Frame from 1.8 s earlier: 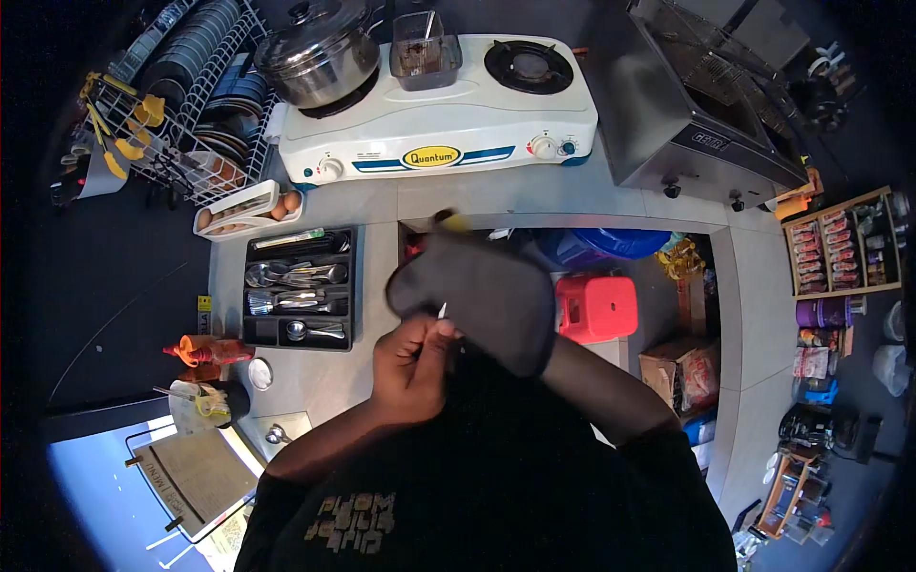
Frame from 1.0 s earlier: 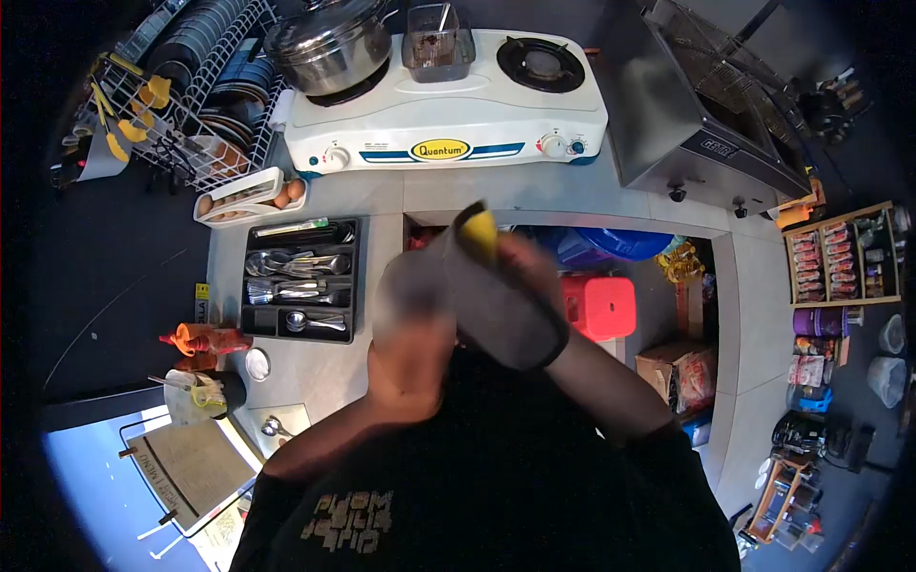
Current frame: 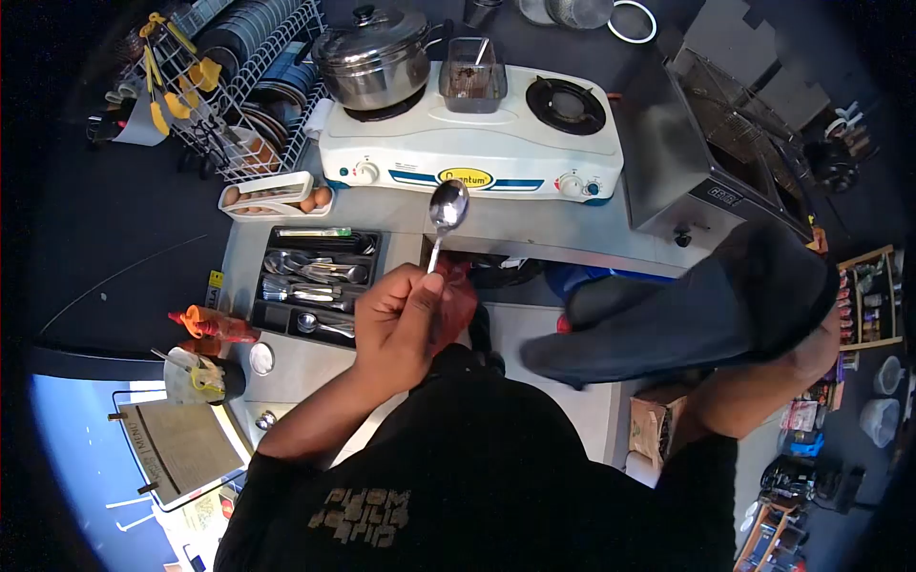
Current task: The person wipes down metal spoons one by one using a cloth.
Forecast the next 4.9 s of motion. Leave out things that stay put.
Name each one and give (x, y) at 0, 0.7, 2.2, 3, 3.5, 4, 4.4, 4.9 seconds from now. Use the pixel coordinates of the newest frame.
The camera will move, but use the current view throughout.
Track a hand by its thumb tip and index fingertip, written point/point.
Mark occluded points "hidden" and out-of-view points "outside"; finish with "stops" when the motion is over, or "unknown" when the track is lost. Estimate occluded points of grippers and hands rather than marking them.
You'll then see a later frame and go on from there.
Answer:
metal spoon: (438, 240) hidden (442, 430) (434, 463) (458, 463) (469, 453) stops
grey and yellow cloth: (694, 315) (498, 306) (456, 384) (424, 435) (467, 434) (487, 422) stops
left hand: (433, 280)/(442, 303) (487, 349)/(497, 328) (440, 453)/(433, 466) (432, 481)/(427, 492) (456, 482)/(448, 490) (459, 476)/(453, 487) stops
right hand: (705, 264)/(697, 214) (486, 312)/(513, 278) (484, 405)/(467, 393) (449, 429)/(441, 421) (469, 431)/(464, 430) (499, 426)/(490, 413) (492, 434)/(501, 428) (502, 427)/(507, 423)

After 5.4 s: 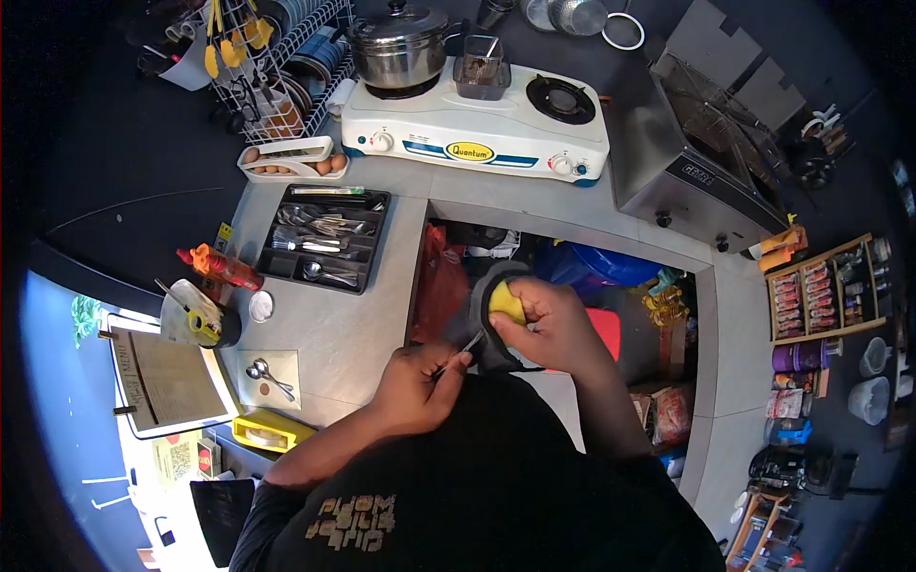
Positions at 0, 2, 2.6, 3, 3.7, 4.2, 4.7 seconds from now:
metal spoon: (474, 340) (473, 325) (475, 339) (476, 347) (494, 340) (506, 334) (506, 327)
grey and yellow cloth: (491, 305) (493, 319) (473, 304) (482, 315) (520, 309) (534, 313) (511, 322)
left hand: (464, 358)/(452, 377) (463, 357)/(457, 376) (470, 366)/(461, 384) (468, 366)/(459, 382) (475, 366)/(470, 376) (487, 372)/(476, 383) (488, 369)/(485, 371)
right hand: (497, 318)/(509, 310) (486, 340)/(483, 324) (498, 324)/(480, 312) (505, 320)/(490, 318) (495, 351)/(493, 328) (527, 343)/(519, 320) (511, 335)/(514, 322)

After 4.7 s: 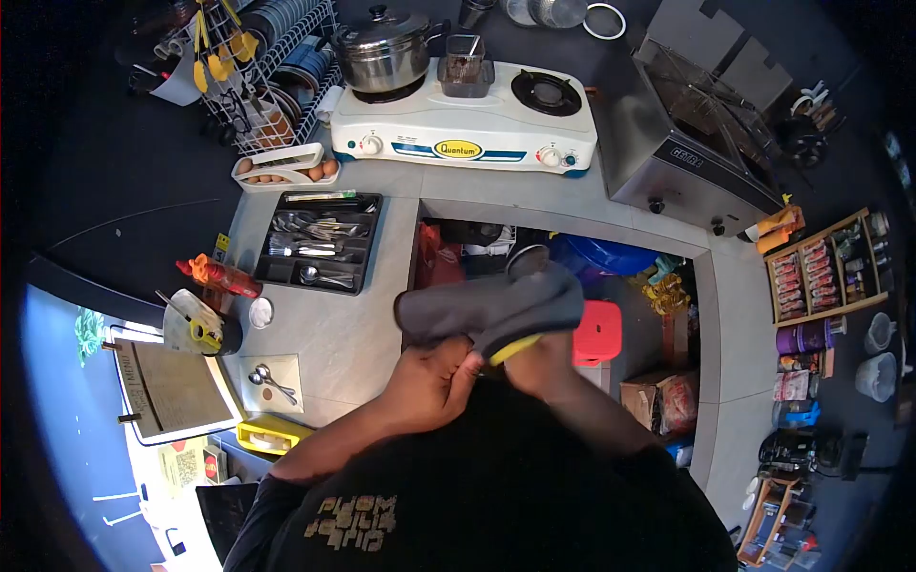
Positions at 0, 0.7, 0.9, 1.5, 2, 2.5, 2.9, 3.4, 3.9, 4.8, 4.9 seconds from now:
metal spoon: (493, 313) (494, 305) (487, 304) (465, 301) (442, 299) (428, 299) (431, 298) (415, 288) (416, 299) (417, 319) (389, 318)
grey and yellow cloth: (497, 307) (512, 283) (509, 291) (501, 285) (474, 316) (460, 314) (463, 316) (473, 313) (476, 313) (461, 328) (452, 329)
left hand: (477, 356)/(474, 359) (489, 340)/(476, 352) (501, 334)/(491, 344) (454, 264)/(439, 266) (319, 255)/(434, 247) (289, 272)/(409, 254) (290, 276)/(406, 251) (268, 260)/(379, 231) (325, 290)/(433, 258) (277, 310)/(379, 269) (249, 320)/(348, 269)
right hand: (498, 321)/(499, 307) (501, 308)/(499, 284) (507, 300)/(503, 287) (498, 304)/(486, 286) (462, 336)/(446, 313) (453, 341)/(434, 314) (459, 344)/(436, 315) (456, 342)/(437, 319) (462, 343)/(442, 323) (451, 357)/(428, 338) (442, 361)/(419, 342)

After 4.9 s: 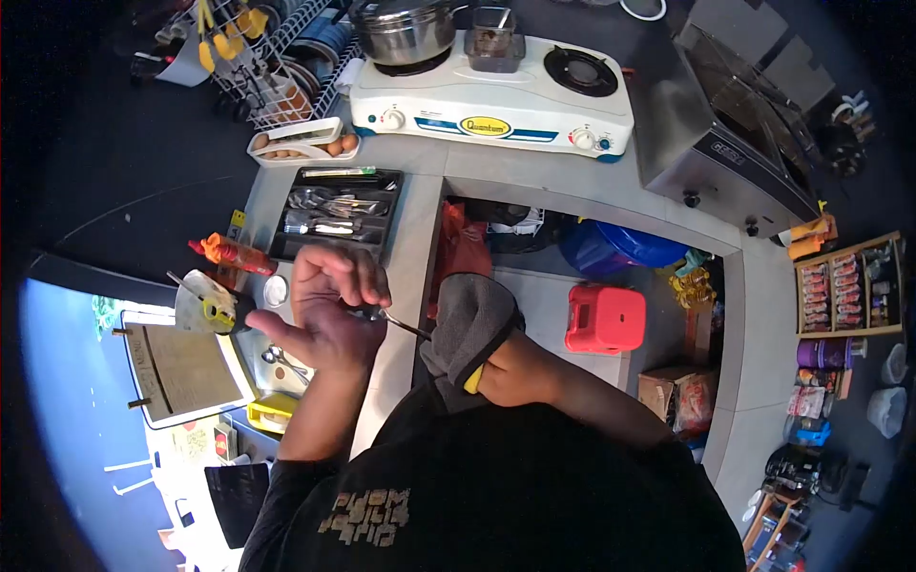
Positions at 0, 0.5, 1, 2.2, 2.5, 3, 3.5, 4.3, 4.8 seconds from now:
metal spoon: (396, 322) (414, 324) (429, 326) hidden hidden (438, 330) (418, 326) (460, 331) (454, 331)
grey and yellow cloth: (467, 332) (436, 343) (451, 338) (452, 257) (449, 275) (493, 291) (510, 307) (529, 313) (511, 334)
left hand: (244, 327)/(350, 270) (266, 365)/(367, 299) (303, 313)/(365, 277) (447, 356)/(452, 326) (441, 358)/(454, 339) (405, 334)/(395, 355) (393, 332)/(378, 354) (413, 350)/(405, 371) (432, 341)/(415, 363)
right hand: (454, 366)/(430, 344) (428, 372)/(403, 355) (453, 356)/(433, 334) (418, 334)/(410, 273) (414, 347)/(401, 277) (454, 329)/(455, 283) (478, 323)/(473, 274) (471, 326)/(475, 258) (462, 331)/(483, 268)

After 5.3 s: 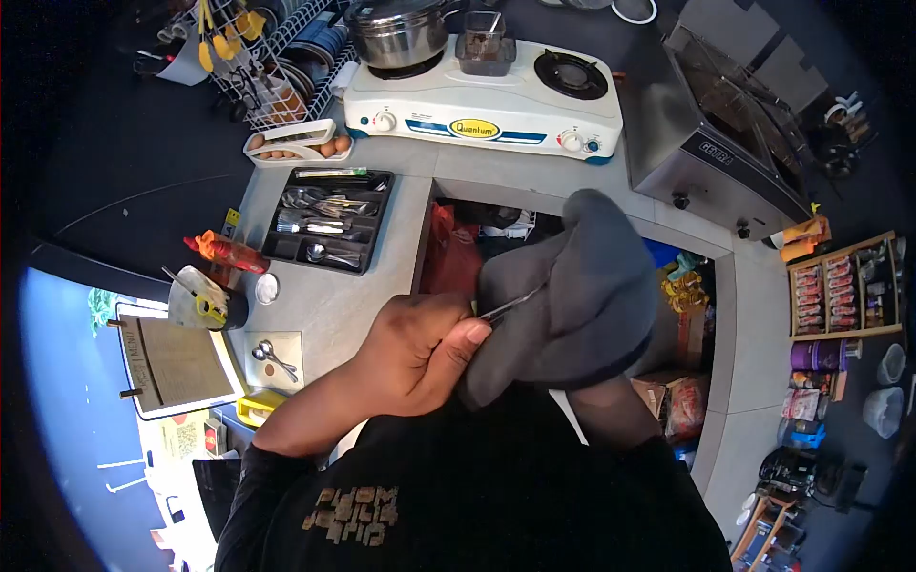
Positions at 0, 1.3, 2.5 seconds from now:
metal spoon: (508, 306) (627, 202) (579, 187)
grey and yellow cloth: (572, 300) (657, 198) (606, 185)
left hand: (483, 322)/(455, 344) (608, 217)/(594, 236) (551, 205)/(543, 227)
right hand: (486, 312)/(492, 281) (637, 229)/(654, 180) (573, 221)/(573, 185)

